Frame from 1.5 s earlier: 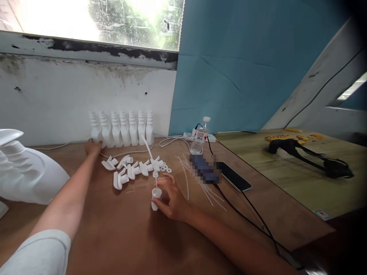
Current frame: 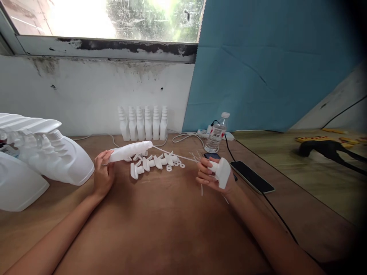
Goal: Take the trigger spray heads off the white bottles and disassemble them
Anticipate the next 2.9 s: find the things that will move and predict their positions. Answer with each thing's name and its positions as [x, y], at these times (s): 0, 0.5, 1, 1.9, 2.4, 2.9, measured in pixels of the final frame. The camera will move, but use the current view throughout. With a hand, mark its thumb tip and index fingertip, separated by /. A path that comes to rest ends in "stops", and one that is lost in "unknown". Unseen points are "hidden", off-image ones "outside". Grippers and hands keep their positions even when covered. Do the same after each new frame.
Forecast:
white plastic spray bottle: [130, 151] [133, 155] [135, 157] [138, 157] [161, 173] [162, 185]
white trigger spray head with dip tube: [221, 172] [224, 162] [218, 151] [219, 152] [202, 143] hidden
left hand: [113, 162]/[114, 151] [116, 163]/[118, 152] [118, 164]/[121, 153] [120, 165]/[123, 154] [145, 186]/[146, 176] [156, 182]/[147, 158]
right hand: [208, 156]/[210, 167] [219, 151]/[209, 155] [211, 152]/[207, 151] [209, 155]/[204, 150] [182, 151]/[178, 140] unknown

